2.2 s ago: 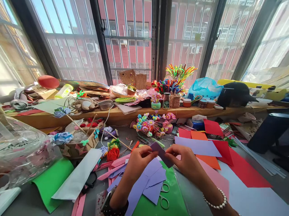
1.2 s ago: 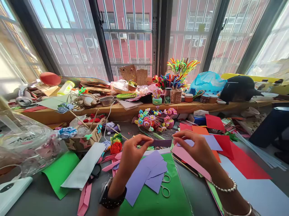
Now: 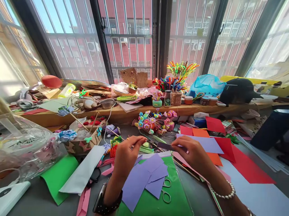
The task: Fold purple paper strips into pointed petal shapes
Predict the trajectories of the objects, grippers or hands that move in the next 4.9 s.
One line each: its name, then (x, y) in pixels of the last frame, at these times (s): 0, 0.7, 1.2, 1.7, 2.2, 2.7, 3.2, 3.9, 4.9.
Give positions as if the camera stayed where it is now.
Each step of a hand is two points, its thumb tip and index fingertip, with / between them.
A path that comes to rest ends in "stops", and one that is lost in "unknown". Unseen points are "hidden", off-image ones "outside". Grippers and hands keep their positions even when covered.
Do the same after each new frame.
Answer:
purple paper strip: (165, 146) (162, 145) (161, 151) (164, 152) (165, 153) (165, 151) (166, 143) (168, 145) (167, 154)
left hand: (148, 141)/(151, 141) (155, 148)/(159, 147) (149, 152)/(155, 151) (159, 153)/(163, 153) (159, 153)/(163, 154) (156, 150)/(159, 146) (158, 147)/(160, 149) (174, 158)/(170, 148) (162, 145)/(165, 142)
right hand: (172, 147)/(170, 150) (184, 138)/(181, 140) (169, 149)/(167, 153) (171, 149)/(168, 152) (171, 149)/(170, 150) (172, 149)/(171, 153) (184, 139)/(182, 140) (168, 150)/(165, 147) (169, 145)/(167, 144)

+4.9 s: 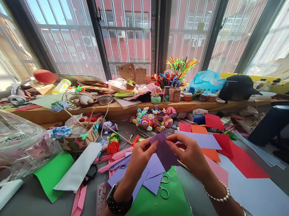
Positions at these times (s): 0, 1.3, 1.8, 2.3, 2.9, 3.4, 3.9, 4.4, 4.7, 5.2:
purple paper strip: (164, 151) (162, 162) (160, 163) (159, 160) (156, 166) (154, 165) (158, 175) (159, 135) (150, 136) (159, 132)
left hand: (160, 142)/(163, 139) (158, 142)/(160, 145) (161, 144)/(162, 148) (163, 149)/(164, 151) (163, 154)/(162, 160) (161, 152)/(160, 156) (166, 162)/(164, 168) (155, 138)/(155, 138) (162, 141)/(163, 141) (159, 142)/(160, 143)
right hand: (167, 142)/(165, 141) (166, 151)/(158, 145) (162, 146)/(164, 149) (164, 146)/(166, 149) (162, 145)/(163, 152) (161, 147)/(165, 154) (166, 158)/(170, 162) (172, 134)/(175, 140) (166, 138)/(167, 143) (164, 142)/(166, 146)

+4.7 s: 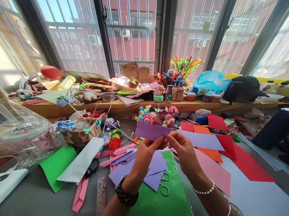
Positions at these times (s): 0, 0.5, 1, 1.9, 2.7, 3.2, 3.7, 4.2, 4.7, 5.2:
purple paper strip: (153, 132) (161, 129) (163, 129) stops
left hand: (164, 137)/(165, 138) (162, 138)/(162, 140) (163, 140)/(162, 139) (167, 146)/(156, 129) (168, 143)/(158, 130) (169, 144)/(158, 131) (167, 143)/(157, 131) (167, 144)/(157, 131) (166, 142)/(153, 135) (167, 144)/(152, 139)
right hand: (168, 135)/(169, 140) (167, 139)/(168, 143) (169, 147)/(164, 144) (165, 141)/(166, 145) (167, 137)/(166, 143) (165, 138)/(165, 144) (166, 138)/(164, 143) (166, 137)/(164, 143) (166, 137)/(164, 143) (167, 137)/(165, 146)

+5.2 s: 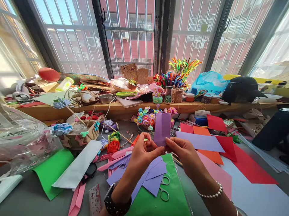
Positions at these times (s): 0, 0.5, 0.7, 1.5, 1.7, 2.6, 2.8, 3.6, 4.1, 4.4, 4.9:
purple paper strip: (162, 130) (162, 130) (162, 129) (161, 129) (166, 135) (163, 157) (163, 158) (158, 160) stops
left hand: (166, 147)/(150, 142) (166, 146)/(150, 142) (167, 146)/(151, 142) (166, 147)/(152, 141) (171, 157)/(157, 147) (159, 141)/(163, 146) (158, 140)/(161, 148) (157, 140)/(157, 148) (158, 140)/(158, 144) (161, 143)/(160, 147) (163, 146)/(163, 149)
right hand: (166, 140)/(164, 149) (166, 139)/(165, 147) (167, 138)/(165, 147) (166, 139)/(165, 147) (170, 137)/(168, 141) (169, 142)/(164, 140) (170, 145)/(163, 141) (168, 154)/(159, 144) (167, 150)/(160, 144) (163, 145)/(164, 151) (164, 146)/(168, 153)

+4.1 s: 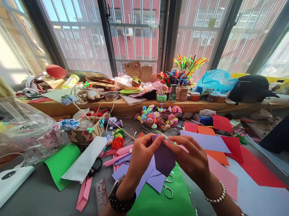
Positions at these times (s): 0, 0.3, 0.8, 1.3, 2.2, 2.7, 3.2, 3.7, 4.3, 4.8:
purple paper strip: (164, 156) (164, 157) (165, 156) (166, 165) (162, 165) (163, 169) (162, 162) (161, 158) (166, 137) (158, 129)
left hand: (164, 138)/(164, 142) (167, 141)/(166, 145) (170, 144)/(169, 147) (171, 153)/(170, 152) (172, 153)/(171, 156) (172, 158)/(171, 161) (169, 150)/(167, 154) (169, 149)/(166, 152) (161, 137)/(161, 136) (166, 138)/(165, 140)
right hand: (173, 148)/(166, 142) (169, 143)/(170, 149) (170, 144)/(174, 151) (170, 145)/(172, 150) (169, 143)/(173, 153) (169, 141)/(176, 153) (166, 142)/(171, 152) (167, 146)/(176, 156) (176, 133)/(177, 136) (171, 138)/(173, 142)

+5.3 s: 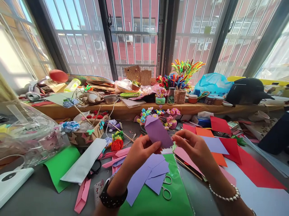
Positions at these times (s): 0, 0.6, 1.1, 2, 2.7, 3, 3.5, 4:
purple paper strip: (158, 133) (162, 130) (167, 132) (163, 129) (162, 130) (162, 131) (165, 132) (160, 135)
left hand: (163, 142)/(162, 146) (161, 138)/(154, 129) (166, 142)/(154, 127) (168, 145)/(156, 130) (169, 147)/(154, 126) (171, 147)/(157, 130) (171, 151)/(158, 135) (168, 155)/(159, 139)
right hand: (173, 138)/(173, 143) (174, 144)/(166, 139) (171, 149)/(168, 148) (168, 140)/(170, 135) (168, 139)/(170, 150) (170, 136)/(170, 148) (166, 141)/(167, 147) (164, 140)/(168, 150)

